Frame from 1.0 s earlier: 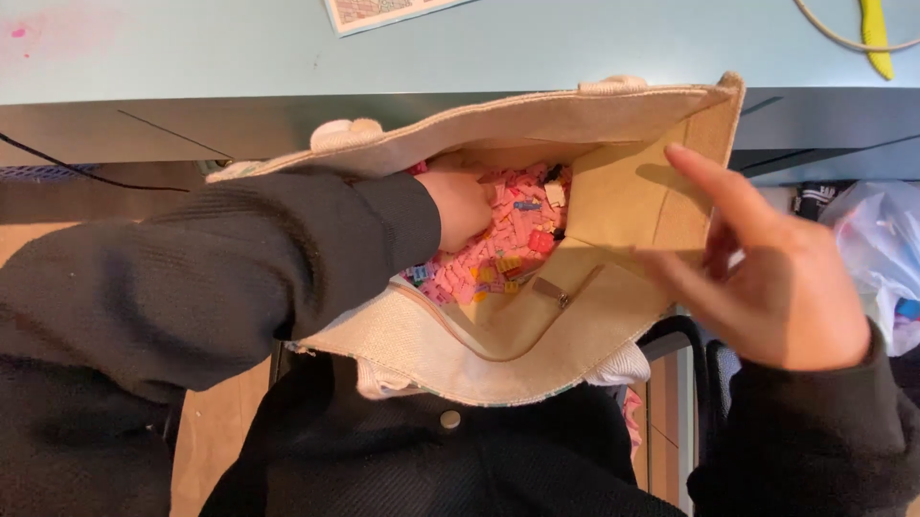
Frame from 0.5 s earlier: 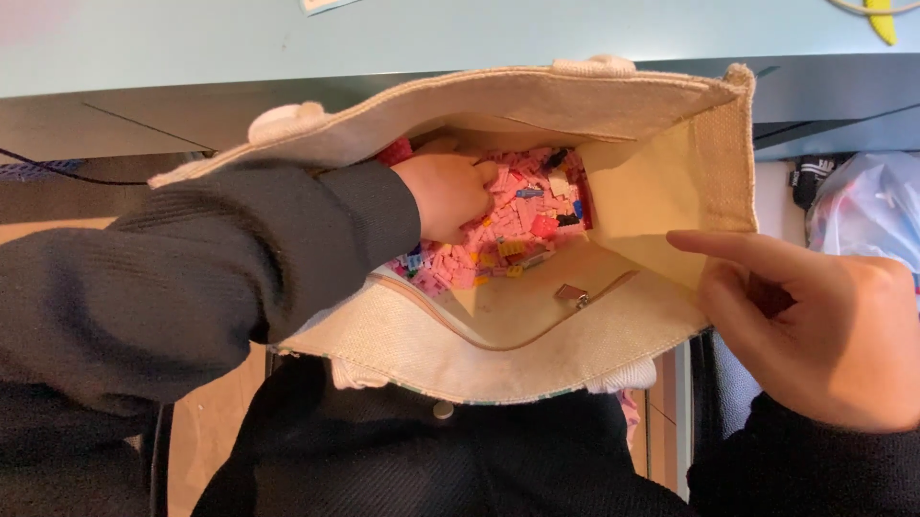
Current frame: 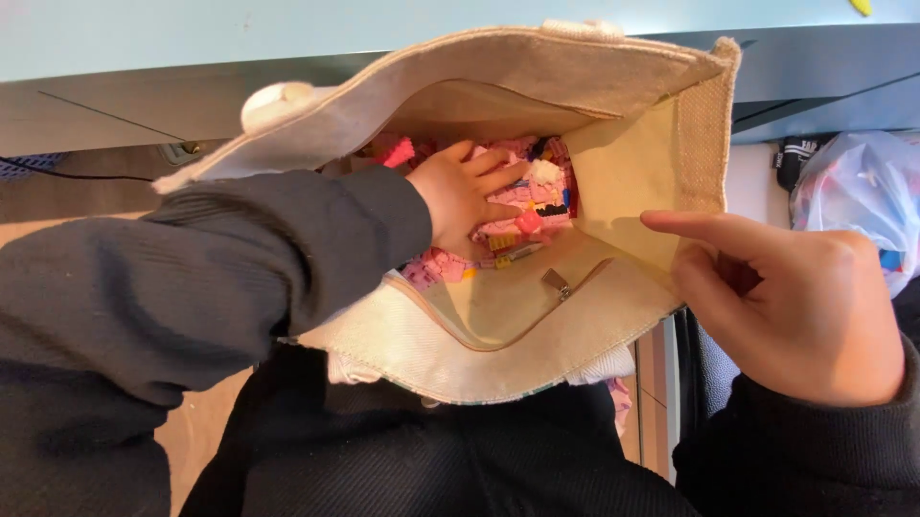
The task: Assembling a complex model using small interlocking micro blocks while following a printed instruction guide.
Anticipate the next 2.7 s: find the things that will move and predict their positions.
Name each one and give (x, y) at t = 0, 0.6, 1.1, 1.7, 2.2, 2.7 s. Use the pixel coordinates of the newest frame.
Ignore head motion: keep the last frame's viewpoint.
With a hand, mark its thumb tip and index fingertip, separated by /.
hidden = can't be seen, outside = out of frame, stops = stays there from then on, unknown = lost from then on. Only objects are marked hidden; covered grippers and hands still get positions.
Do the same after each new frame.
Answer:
canvas tote bag: (496, 218) (487, 221) (488, 225) (514, 262) (505, 230) (505, 230)
left hand: (489, 268)/(524, 212) (499, 205)/(519, 210) (525, 190)/(535, 198) (515, 224)/(511, 238) outside outside
right hand: (708, 256)/(660, 224) (695, 258)/(648, 228) (681, 254)/(639, 221) (703, 180)/(662, 147) outside outside

